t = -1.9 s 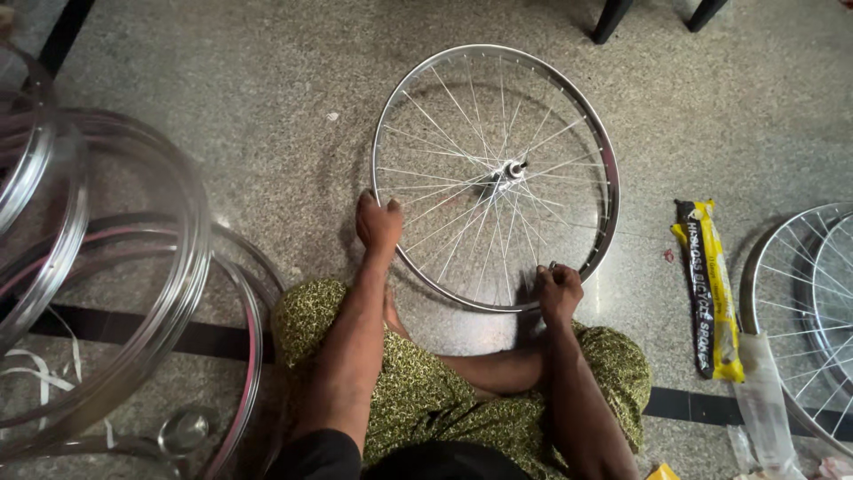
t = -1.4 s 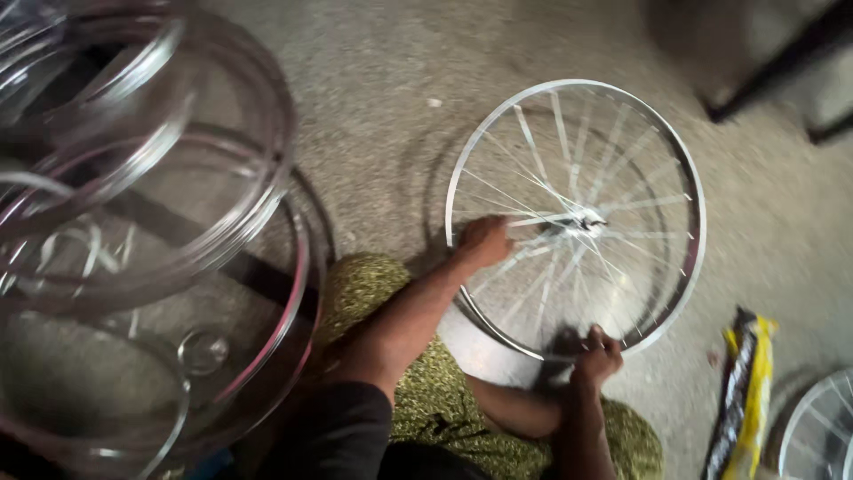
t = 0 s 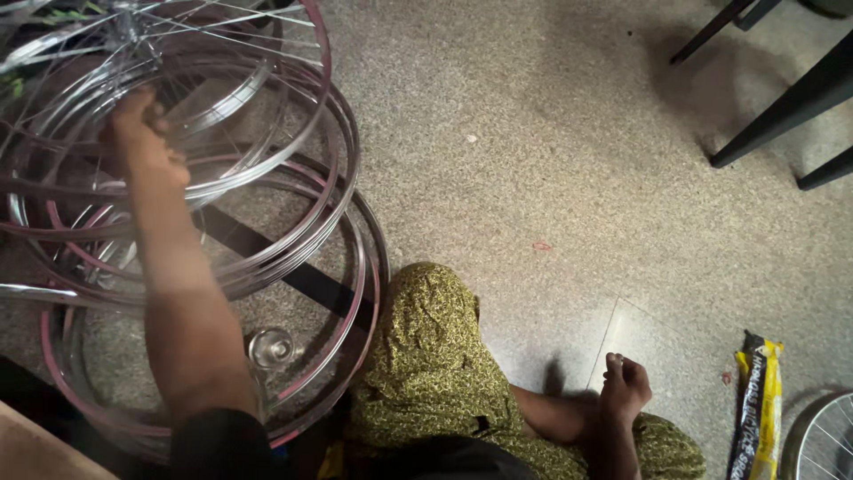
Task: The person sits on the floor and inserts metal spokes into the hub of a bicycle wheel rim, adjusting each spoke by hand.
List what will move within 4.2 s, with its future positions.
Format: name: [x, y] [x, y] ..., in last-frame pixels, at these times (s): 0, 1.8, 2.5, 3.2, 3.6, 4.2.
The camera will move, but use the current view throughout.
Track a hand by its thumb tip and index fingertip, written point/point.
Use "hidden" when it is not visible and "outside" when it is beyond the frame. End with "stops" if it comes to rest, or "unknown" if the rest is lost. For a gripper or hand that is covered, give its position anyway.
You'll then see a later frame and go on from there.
silver spoked bicycle wheel: [131, 47] [129, 77] stops
small round metal spoke wrench: hidden [721, 470] outside [655, 423] [620, 395] [601, 383]
left hand: [148, 92]/[148, 106] [488, 401]/[488, 394] [466, 339]/[436, 296] [474, 334]/[447, 280] [490, 336]/[464, 284] [505, 326]/[515, 296]
right hand: [612, 354]/[616, 358] [708, 475]/[707, 466] outside [652, 423]/[659, 423] [621, 396]/[622, 399] [601, 384]/[605, 386]

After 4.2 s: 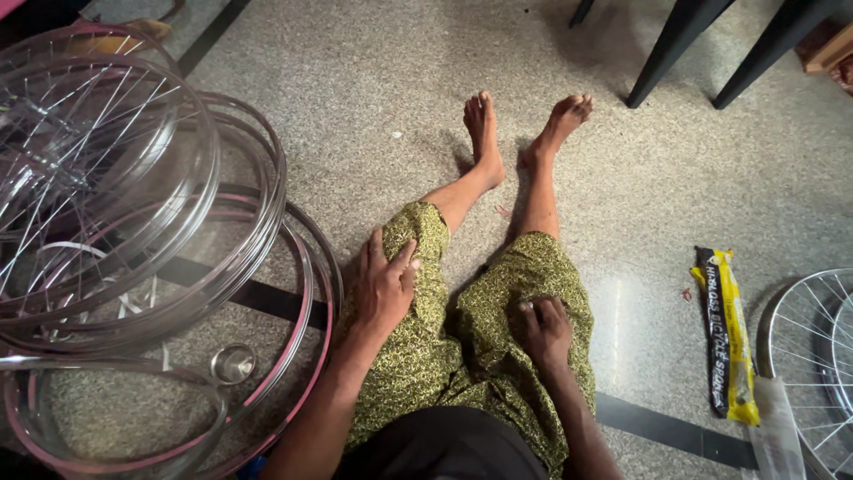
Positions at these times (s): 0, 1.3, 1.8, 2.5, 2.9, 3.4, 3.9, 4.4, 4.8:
silver spoked bicycle wheel: [822, 377] [822, 377] [822, 377] [810, 333] [816, 386] [834, 461] [819, 387] [647, 256] [600, 294]
small round metal spoke wrench: [526, 305] hidden [749, 244] hidden hidden hidden hidden hidden [645, 350]
left hand: [413, 269]/[411, 240] [452, 328]/[435, 299] [458, 252]/[423, 209] [456, 290]/[443, 228] [502, 278]/[492, 225] [401, 240]/[382, 208] [406, 282]/[385, 243] [437, 226]/[412, 201] [435, 233]/[443, 233]
right hand: [525, 306]/[532, 308] [705, 376]/[685, 382] [757, 240]/[749, 243] [788, 343]/[786, 347] [774, 360]/[769, 361] [751, 374]/[746, 374] [744, 391]/[738, 392] [715, 354]/[709, 358] [650, 355]/[659, 364]

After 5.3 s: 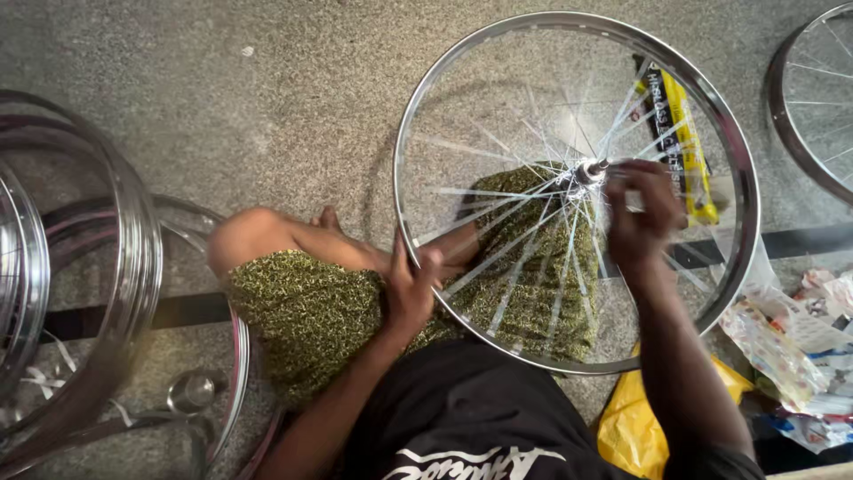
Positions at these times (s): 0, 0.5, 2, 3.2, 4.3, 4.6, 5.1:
silver spoked bicycle wheel: [577, 187] [574, 183] [575, 183] [578, 179] [579, 181] [572, 182] [561, 180]
small round metal spoke wrench: hidden hidden [466, 289] hidden [480, 295] [459, 285] [444, 192]
left hand: [435, 252]/[398, 221] [416, 138]/[396, 128] [430, 140]/[436, 139] [408, 166]/[409, 173] [401, 167]/[412, 171] [400, 209]/[406, 212] [391, 197]/[400, 196]
right hand: [610, 172]/[608, 180] [480, 275]/[478, 267] [458, 292]/[464, 296] [453, 302]/[458, 296] [476, 296]/[476, 290] [458, 293]/[459, 280] [443, 205]/[442, 195]

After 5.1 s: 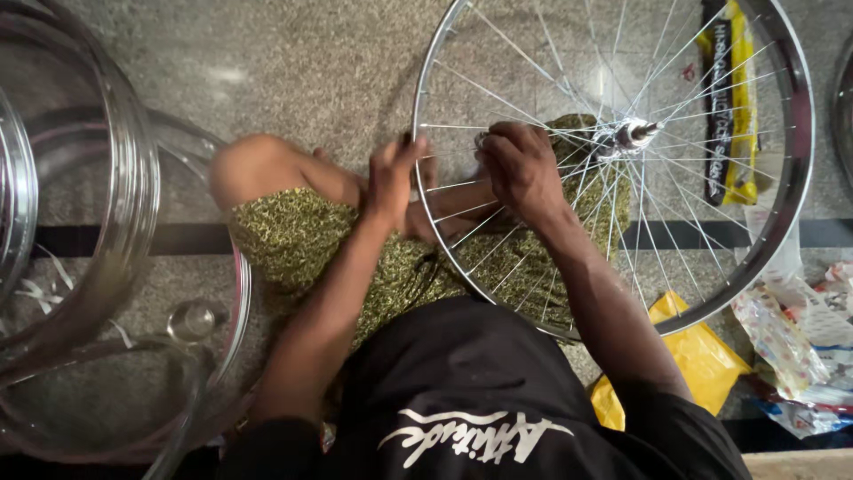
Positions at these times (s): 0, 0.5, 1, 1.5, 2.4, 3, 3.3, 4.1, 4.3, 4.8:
silver spoked bicycle wheel: [618, 139] [610, 140] [621, 141] [619, 147] [621, 141] [622, 144] [623, 142] [622, 138] [620, 139] [609, 117]
small round metal spoke wrench: [482, 141] [503, 166] [467, 195] [462, 205] [455, 213] [457, 186] [462, 197] [463, 205] [451, 218] [447, 207]
left hand: [422, 142]/[428, 142] [472, 125]/[448, 84] [470, 120]/[448, 65] [467, 127]/[446, 69] [462, 140]/[441, 83] [454, 141]/[431, 90] [462, 139]/[435, 88] [454, 132]/[435, 79] [447, 141]/[427, 91] [438, 139]/[415, 91]
right hand: [479, 156]/[480, 144] [509, 176]/[511, 165] [473, 204]/[466, 182] [471, 213]/[465, 184] [458, 218]/[458, 197] [465, 187]/[466, 174] [465, 210]/[464, 184] [477, 224]/[476, 204] [462, 214]/[450, 198] [460, 226]/[445, 192]

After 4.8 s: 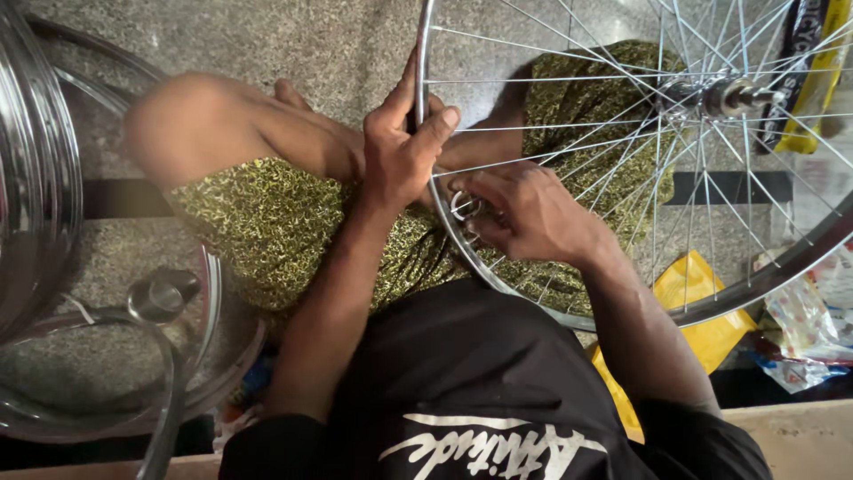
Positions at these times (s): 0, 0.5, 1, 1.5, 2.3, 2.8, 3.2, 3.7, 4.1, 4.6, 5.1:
silver spoked bicycle wheel: [693, 97] [689, 95] [688, 98] [692, 104] [679, 130] [681, 107] [695, 97] [703, 91] [690, 103] [679, 103] [679, 109]
small round metal spoke wrench: [462, 205] [464, 205] [459, 207] [466, 216] [468, 233] [486, 240] [523, 203] [512, 195] [480, 225] [484, 225] [475, 227]
left hand: [452, 113]/[421, 44] [456, 114]/[428, 45] [454, 117]/[425, 48] [457, 119]/[428, 52] [457, 111]/[429, 37] [460, 110]/[432, 38] [465, 117]/[441, 42] [461, 115]/[436, 45] [466, 121]/[444, 51] [470, 125]/[444, 53] [473, 131]/[444, 56]
right hand: [478, 229]/[461, 186] [474, 217]/[476, 193] [473, 219]/[467, 195] [469, 222]/[466, 194] [474, 256]/[487, 242] [496, 257]/[488, 235] [531, 218]/[532, 212] [514, 207]/[512, 191] [491, 219]/[479, 204] [494, 232]/[488, 205] [486, 227]/[484, 207]

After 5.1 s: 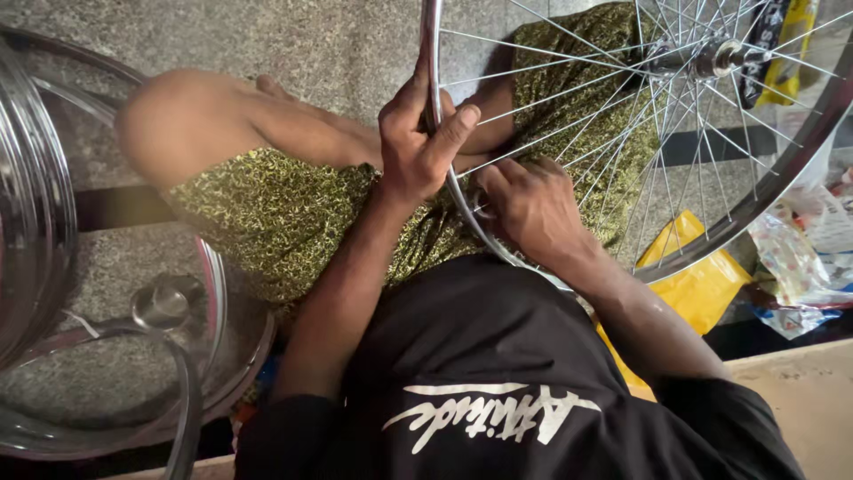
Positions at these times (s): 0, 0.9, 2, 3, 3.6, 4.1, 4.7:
small round metal spoke wrench: [481, 205] [486, 205] [478, 199] [462, 202] [474, 200] [492, 141] [462, 165]
left hand: [472, 107]/[436, 32] [472, 107]/[435, 36] [459, 83]/[422, 4] [439, 86]/[413, 18] [448, 88]/[413, 17] [447, 89]/[416, 18] [453, 92]/[421, 20]
right hand: [492, 204]/[488, 184] [486, 207]/[486, 184] [484, 195]/[481, 175] [479, 191]/[475, 179] [491, 218]/[476, 182] [495, 161]/[501, 156] [478, 166]/[463, 140]

